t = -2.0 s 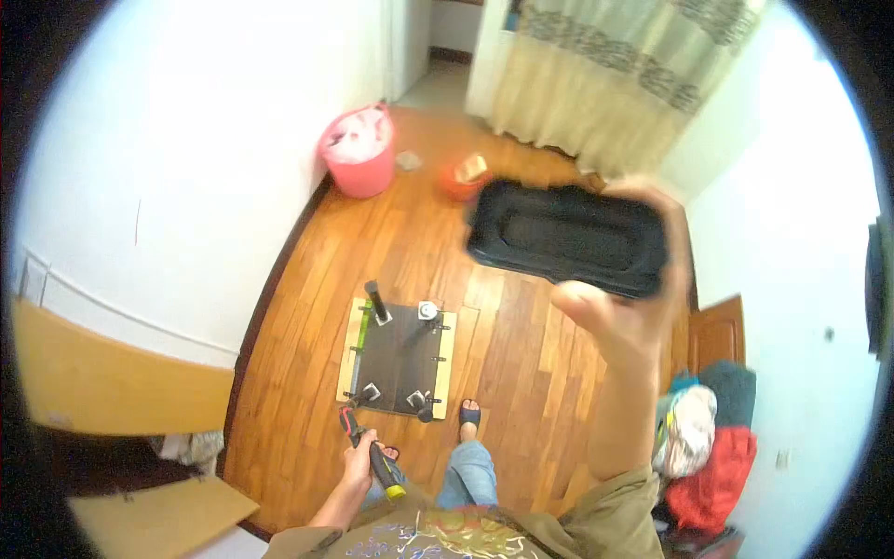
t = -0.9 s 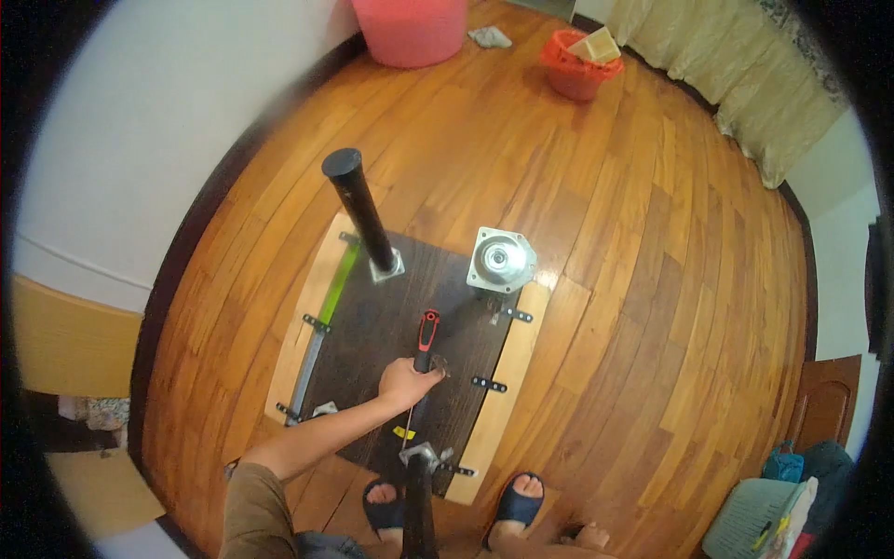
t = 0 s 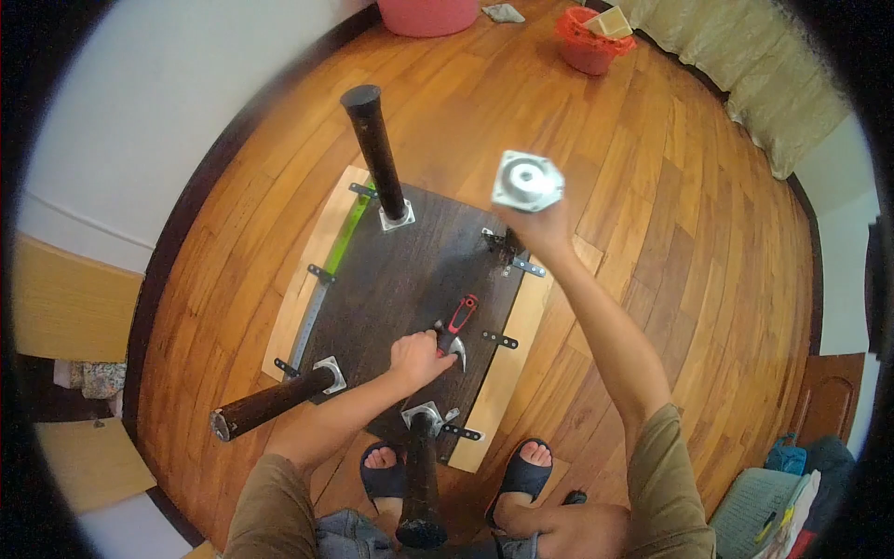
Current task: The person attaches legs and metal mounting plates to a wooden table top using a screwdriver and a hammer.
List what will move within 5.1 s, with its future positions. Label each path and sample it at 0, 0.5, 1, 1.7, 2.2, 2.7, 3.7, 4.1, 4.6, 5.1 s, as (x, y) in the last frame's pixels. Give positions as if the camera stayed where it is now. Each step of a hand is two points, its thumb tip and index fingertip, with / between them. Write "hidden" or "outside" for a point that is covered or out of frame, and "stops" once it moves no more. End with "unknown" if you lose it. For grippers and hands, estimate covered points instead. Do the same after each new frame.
claw hammer with black and yellow handle: (436, 359) (429, 361) (388, 270) stops
dark wooden table with black legs: (408, 314) (408, 314) (408, 314) (408, 314) (409, 322) (402, 326) (410, 330) (418, 306) (435, 299) (437, 291)
black table leg with silver mounting plate: (518, 224) (528, 216) (531, 219) (519, 206) (531, 224) (518, 227) (527, 236) (558, 267) (552, 377) (453, 425)
left hand: (453, 357)/(428, 349) (446, 358)/(426, 345) (421, 326)/(421, 339) (473, 251)/(475, 246) (538, 216)/(520, 194) (527, 227)/(518, 198) (423, 486)/(420, 462) (361, 449)/(350, 426) (306, 324)/(295, 310) (308, 223)/(298, 216)
right hand: (493, 206)/(518, 166) (518, 200)/(528, 182) (527, 212)/(533, 197) (500, 217)/(514, 193) (517, 279)/(533, 246) (514, 275)/(525, 245) (500, 211)/(518, 181) (550, 236)/(573, 219) (553, 378)/(571, 362) (471, 466)/(452, 438)

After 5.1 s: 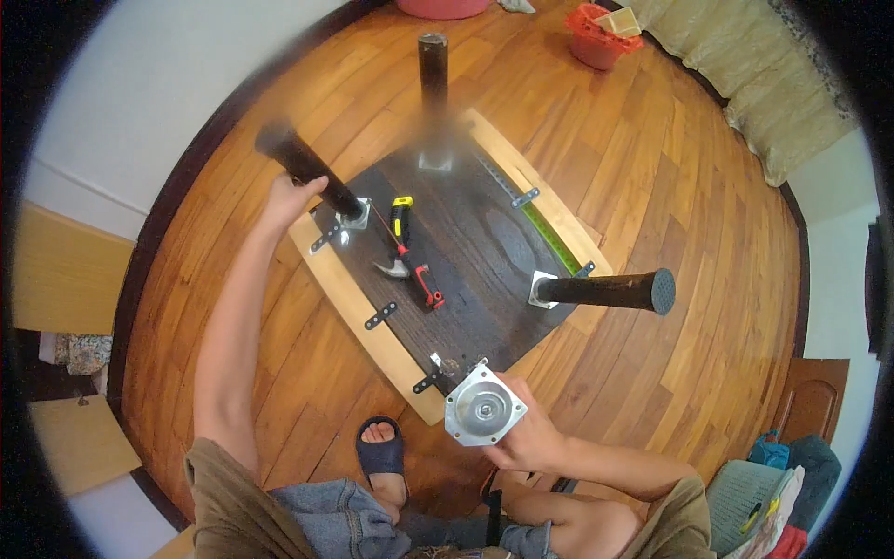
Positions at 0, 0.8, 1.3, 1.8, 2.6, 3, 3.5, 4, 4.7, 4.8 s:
dark wooden table with black legs: (450, 259) (457, 256) (459, 247) (436, 251) (446, 264) (450, 264) (451, 266) (453, 267) (433, 264) (432, 262)
black table leg with silver mounting plate: (465, 390) (462, 375) (450, 377) (450, 393) stops
left hand: (326, 181)/(314, 175) (485, 402)/(473, 365) (449, 397)/(472, 369) (456, 367)/(477, 370) (525, 333)/(524, 317) (527, 333)/(524, 321) (530, 332)/(526, 323) (530, 334)/(526, 325) (499, 329)/(501, 319) (502, 330)/(503, 321)
right hand: (484, 432)/(468, 401) (600, 289)/(613, 280) (619, 314)/(630, 272) (640, 311)/(630, 281) (590, 315)/(590, 304) (581, 305)/(591, 298) (585, 315)/(589, 308) (581, 313)/(586, 311) (466, 144)/(451, 121) (455, 115)/(440, 101)

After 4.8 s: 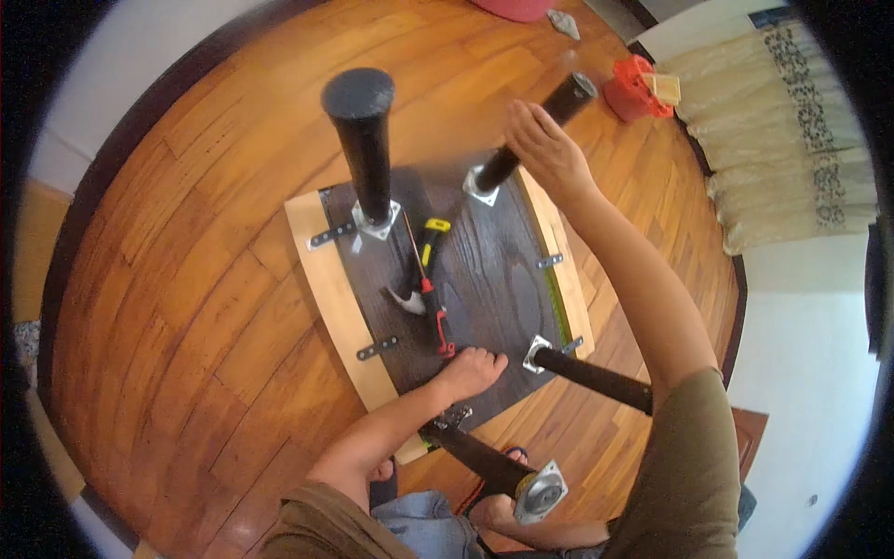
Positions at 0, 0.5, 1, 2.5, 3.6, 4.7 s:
dark wooden table with black legs: (444, 296) (447, 286) (447, 290) (446, 289) (454, 282) (466, 287)
left hand: (492, 369)/(495, 361) (497, 367)/(502, 359) (497, 367)/(501, 358) (489, 361)/(490, 355) (497, 355)/(497, 349) (402, 351)/(408, 346)
right hand: (525, 149)/(515, 126) (527, 137)/(527, 134) (517, 152)/(521, 147) (531, 263)/(528, 248) (582, 366)/(586, 357) (418, 322)/(434, 291)

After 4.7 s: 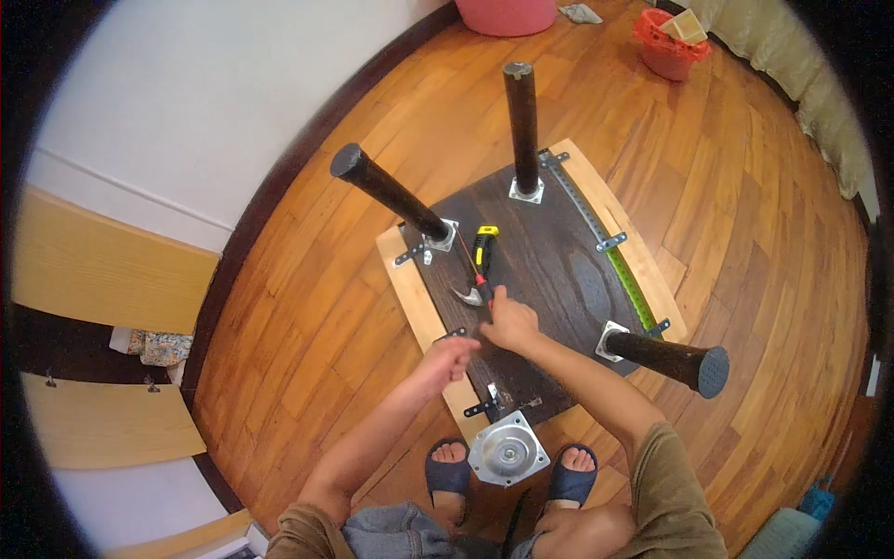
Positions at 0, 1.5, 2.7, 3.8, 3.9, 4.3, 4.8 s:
screwdriver with red and black handle: (486, 292) (491, 291) (690, 188) (535, 357) stops
dark wooden table with black legs: (528, 286) (523, 288) (530, 248) (559, 257) stops
left hand: (466, 346)/(475, 343) (402, 174)/(392, 180) (450, 285)/(432, 277) (436, 282)/(426, 264) (435, 282)/(425, 264) (435, 281)/(426, 265) (414, 270)/(394, 248)
right hand: (483, 322)/(500, 294) (501, 316)/(509, 289) (696, 215)/(694, 202) (539, 374)/(546, 359) (538, 375)/(545, 360) (535, 375)/(543, 360) (531, 378)/(541, 359)

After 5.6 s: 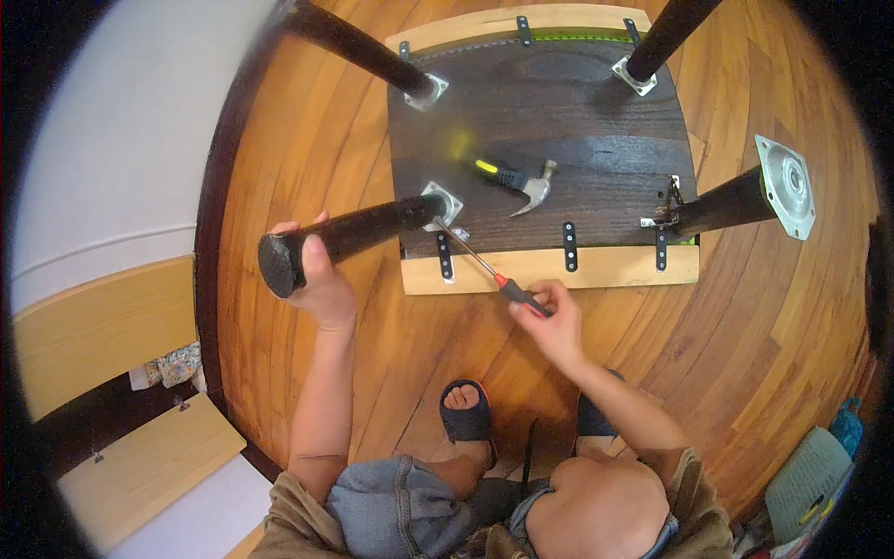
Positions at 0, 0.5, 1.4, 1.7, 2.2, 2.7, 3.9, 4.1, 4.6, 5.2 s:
left hand: (310, 238)/(291, 223) (309, 240)/(292, 225) (316, 238)/(297, 223) (321, 238)/(299, 223) (309, 236)/(295, 223) (304, 236)/(297, 227) (398, 218)/(381, 202) (411, 214)/(392, 203) stops
right hand: (519, 306)/(529, 297) (532, 292)/(535, 293) (524, 307)/(525, 301) (527, 303)/(544, 286) (528, 307)/(549, 313) (525, 304)/(542, 298) (539, 295)/(545, 275) (535, 301)/(543, 287) (538, 300)/(544, 275) (524, 302)/(523, 310)

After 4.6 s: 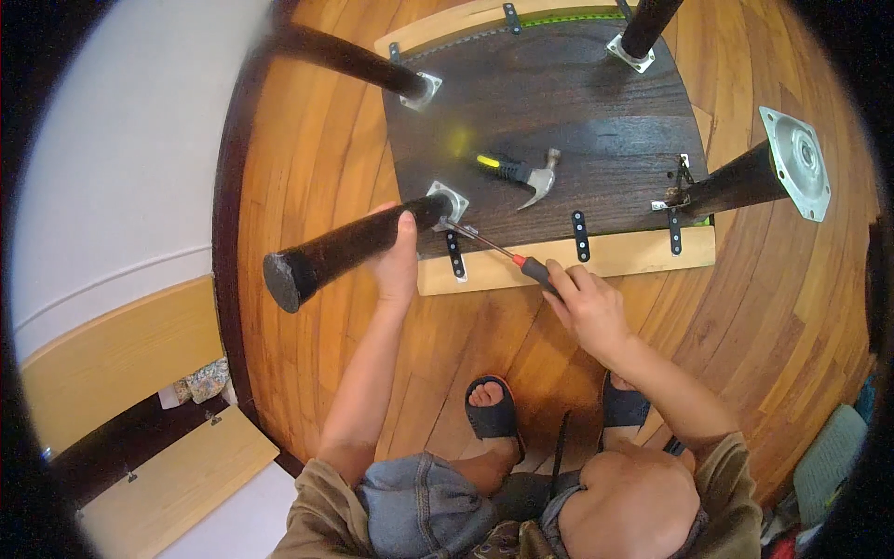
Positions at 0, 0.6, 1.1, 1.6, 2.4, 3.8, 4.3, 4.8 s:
screwdriver with red and black handle: (532, 268) (530, 277) (535, 271) (563, 254) (513, 241) (452, 234) (444, 217) (466, 228)
dark wooden table with black legs: (539, 138) (542, 136) (542, 135) (528, 137) (503, 145) (489, 135) (497, 124) (502, 134)
left hand: (409, 215)/(397, 206) (409, 215)/(395, 207) (420, 214)/(405, 204) (424, 207)/(410, 202) (435, 203)/(419, 199) (455, 206)/(437, 196) (465, 205)/(447, 198) (467, 199)/(449, 189)
right hand: (550, 291)/(554, 265) (537, 294)/(537, 302) (540, 289)/(553, 288) (571, 279)/(584, 262) (543, 255)/(541, 234) (462, 234)/(474, 210) (460, 232)/(474, 228) (495, 229)/(500, 228)

